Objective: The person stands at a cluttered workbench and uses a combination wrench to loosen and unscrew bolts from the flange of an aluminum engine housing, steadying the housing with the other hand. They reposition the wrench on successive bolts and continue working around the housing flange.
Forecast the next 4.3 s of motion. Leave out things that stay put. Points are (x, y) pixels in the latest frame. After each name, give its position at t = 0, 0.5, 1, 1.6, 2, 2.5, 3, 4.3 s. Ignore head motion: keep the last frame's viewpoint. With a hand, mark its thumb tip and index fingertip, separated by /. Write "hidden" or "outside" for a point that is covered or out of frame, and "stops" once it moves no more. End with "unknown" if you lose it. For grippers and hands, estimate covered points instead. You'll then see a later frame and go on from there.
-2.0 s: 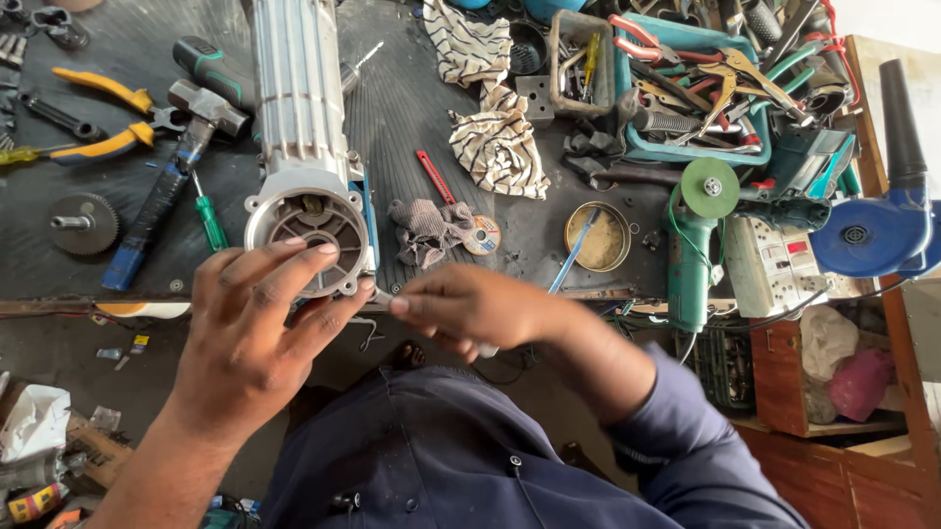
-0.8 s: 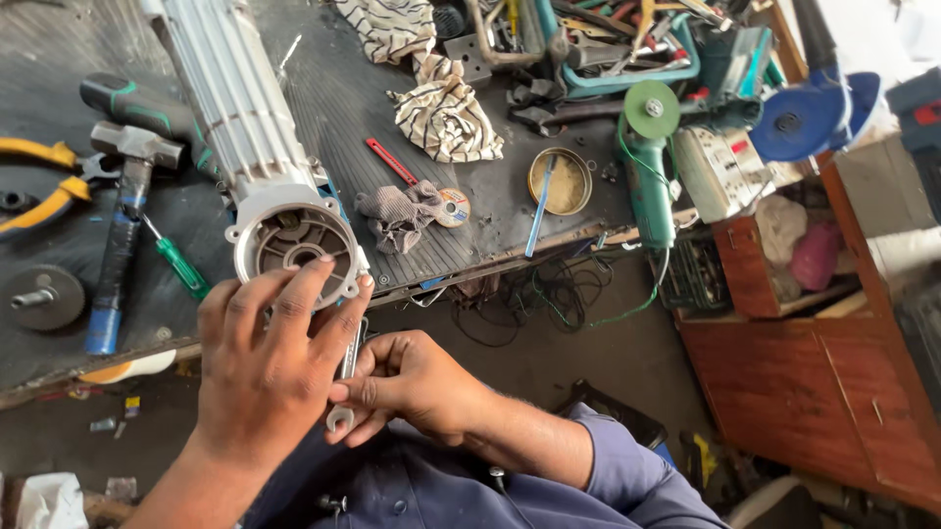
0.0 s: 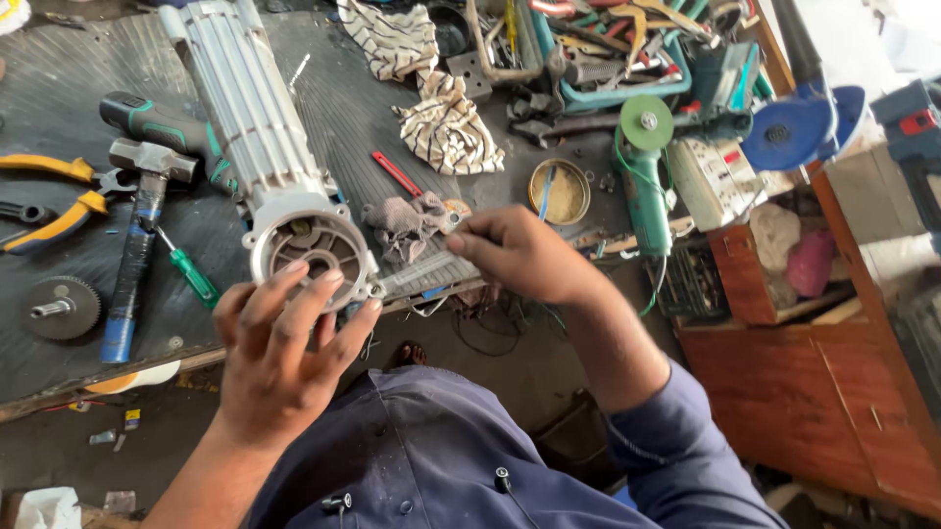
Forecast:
silver combination wrench: (426, 266) (425, 250) (389, 354) (372, 352) (392, 362) (434, 245) (419, 259) hidden
left hand: (328, 311)/(373, 302) (335, 319)/(370, 284) (338, 336)/(377, 286) (319, 331)/(367, 290) (319, 335)/(373, 284) (321, 332)/(378, 285) (322, 325)/(360, 287) (320, 341)/(347, 264)
right hand: (451, 247)/(456, 260) (444, 238)/(436, 231) (403, 410)/(379, 391) (369, 391)/(352, 400) (402, 392)/(399, 396) (497, 169)/(494, 216) (478, 187)/(473, 227) (330, 460)/(282, 396)

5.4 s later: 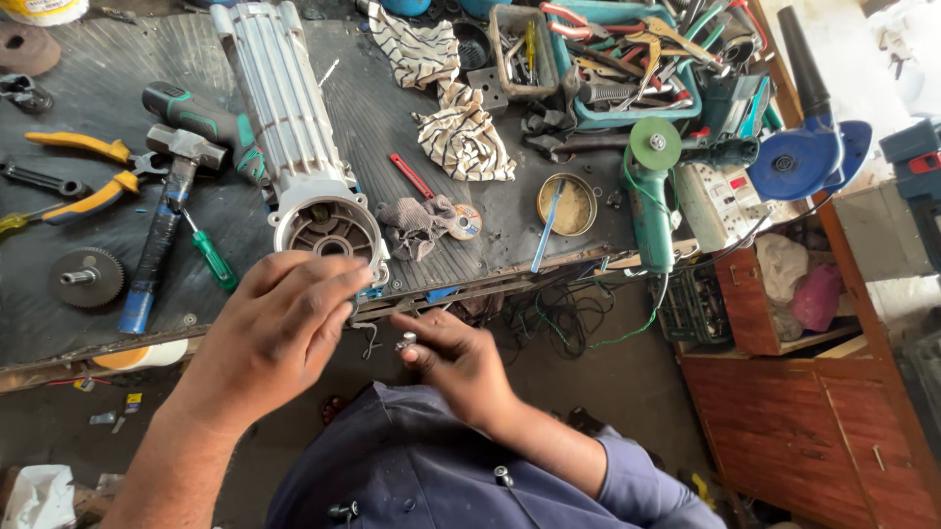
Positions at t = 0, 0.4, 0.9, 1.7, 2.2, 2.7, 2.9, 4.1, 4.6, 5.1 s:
silver combination wrench: (406, 341) (376, 338) (403, 339) (448, 296) (434, 275) (445, 279) (446, 285) (398, 331) (400, 345) (438, 296)
left hand: (343, 308)/(360, 271) (365, 356)/(380, 319) (372, 339)/(364, 311) (337, 301)/(363, 259) stops
right hand: (405, 353)/(396, 315) (389, 343)/(395, 340) (411, 353)/(407, 340) (444, 306)/(447, 286) (447, 280)/(440, 267) (454, 284)/(445, 274) (450, 291)/(442, 283) (402, 344)/(377, 323) (398, 349)/(373, 332) (429, 289)/(415, 293)

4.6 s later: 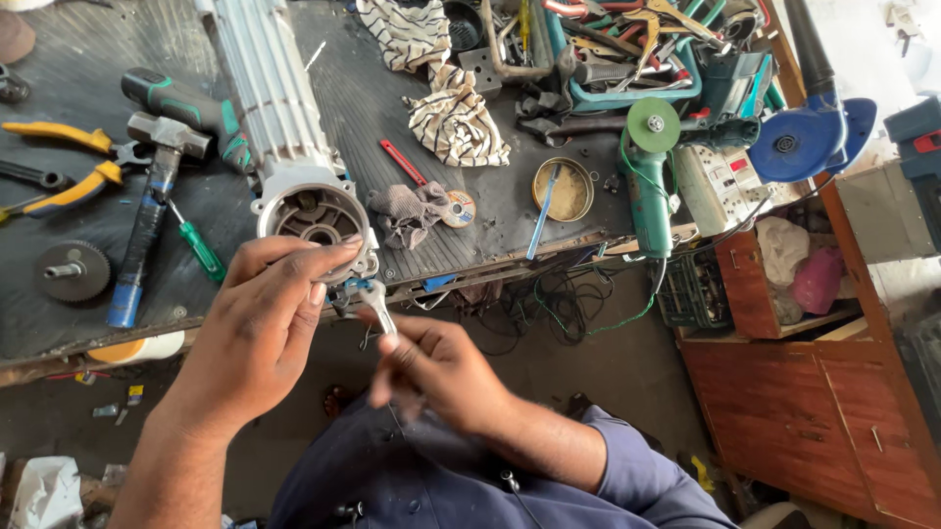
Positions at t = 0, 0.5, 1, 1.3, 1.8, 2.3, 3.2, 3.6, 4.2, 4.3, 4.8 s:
silver combination wrench: (391, 335) (429, 285) (363, 329) (411, 323) (424, 302) (401, 341) (425, 313) (420, 312) (419, 316) (423, 312) (427, 291)
right hand: (389, 339)/(364, 322) (420, 278)/(407, 282) (365, 301)/(344, 308) (399, 302)/(380, 315) (398, 281)/(384, 298) (393, 306)/(372, 319) (400, 284)/(386, 304) (391, 283)/(375, 302) (399, 285)/(380, 307) (399, 280)/(382, 305) (392, 273)/(387, 300)

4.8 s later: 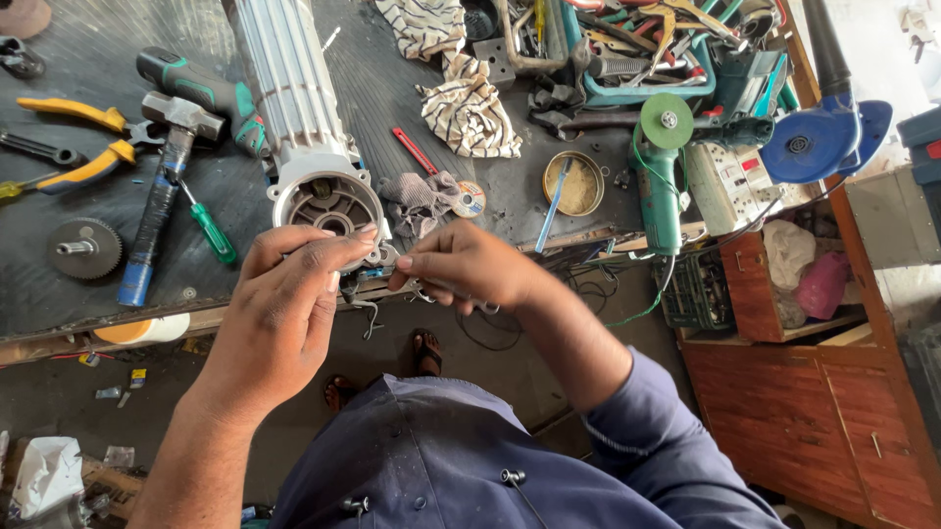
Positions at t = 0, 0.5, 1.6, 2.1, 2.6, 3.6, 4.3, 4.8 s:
silver combination wrench: (437, 282) (398, 323) (437, 294) (442, 280) (439, 264) (412, 307) (447, 256) (441, 268)
ribbed aluminum engine housing: (303, 116) (302, 115) (293, 116) (294, 110) (292, 102) (270, 102) stops
left hand: (330, 277)/(365, 236) (330, 279)/(365, 234) (346, 283)/(370, 235) (358, 268)/(352, 254) (363, 268)/(355, 254) (373, 265)/(363, 249) stops
right hand: (403, 263)/(397, 290) (394, 281)/(364, 295) (415, 275)/(393, 292) (415, 268)/(417, 268) (415, 259)/(418, 265) (409, 289)/(409, 285) (432, 257)/(416, 247) (422, 263)/(407, 251)

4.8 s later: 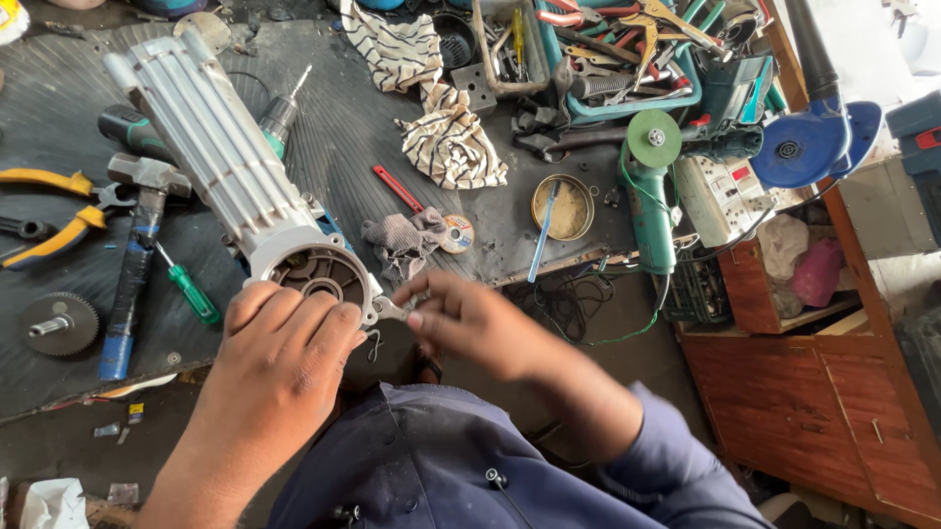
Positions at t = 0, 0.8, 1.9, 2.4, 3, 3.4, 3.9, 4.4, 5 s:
silver combination wrench: (432, 323) (442, 309) (434, 295) (428, 336) (431, 336) (443, 313) (439, 292) (412, 355) (444, 311)
left hand: (357, 340)/(351, 324) (358, 339)/(355, 317) (367, 336)/(386, 268) (363, 336)/(385, 273) (377, 324)/(372, 259) (386, 287)/(365, 250) (385, 284)/(358, 263) (396, 298)/(361, 261) (390, 297)/(356, 266)
right hand: (412, 322)/(395, 307) (429, 310)/(410, 298) (413, 292)/(406, 297) (407, 322)/(389, 328) (427, 325)/(424, 319) (435, 312)/(426, 306) (419, 291)/(415, 289) (409, 337)/(410, 341) (429, 303)/(422, 298)

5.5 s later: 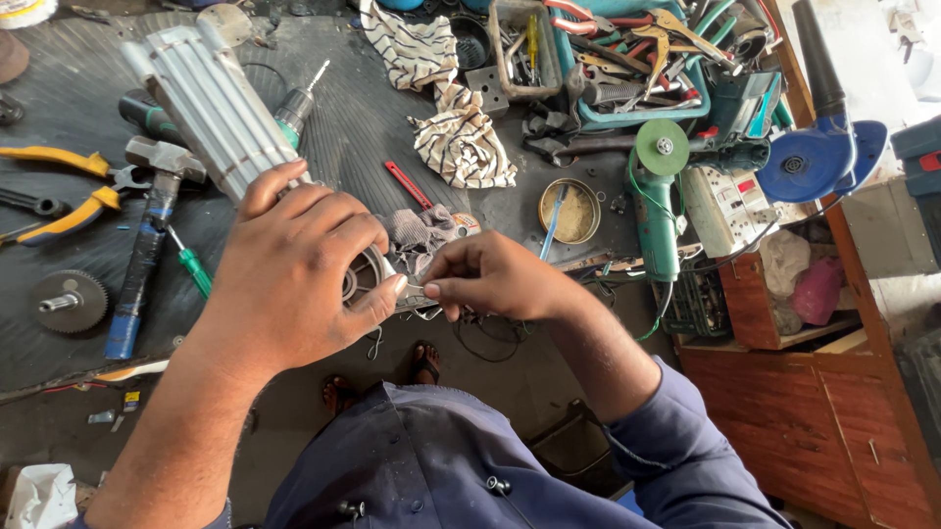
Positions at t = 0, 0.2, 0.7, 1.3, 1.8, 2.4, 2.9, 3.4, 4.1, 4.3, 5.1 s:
silver combination wrench: (453, 295) (450, 294) (429, 371) (448, 301) (416, 363) (449, 301) (445, 320) (452, 326) (434, 352) (415, 365) (449, 308)
left hand: (396, 283)/(369, 251) (396, 281)/(368, 252) (398, 278)/(373, 250) (391, 265)/(374, 247) (391, 263)/(374, 240) (395, 264)/(374, 243) (390, 265)/(371, 245) (402, 268)/(379, 246) (394, 274)/(374, 250) (394, 271)/(374, 249) (397, 267)/(376, 247)
right hand: (430, 292)/(428, 296) (426, 291)/(433, 296) (418, 335)/(421, 349) (425, 297)/(425, 302) (406, 326)/(409, 343) (428, 298)/(429, 309) (417, 306)/(417, 318) (429, 315)/(425, 327) (405, 317)/(408, 334) (402, 337)/(397, 361) (419, 301)/(416, 325)

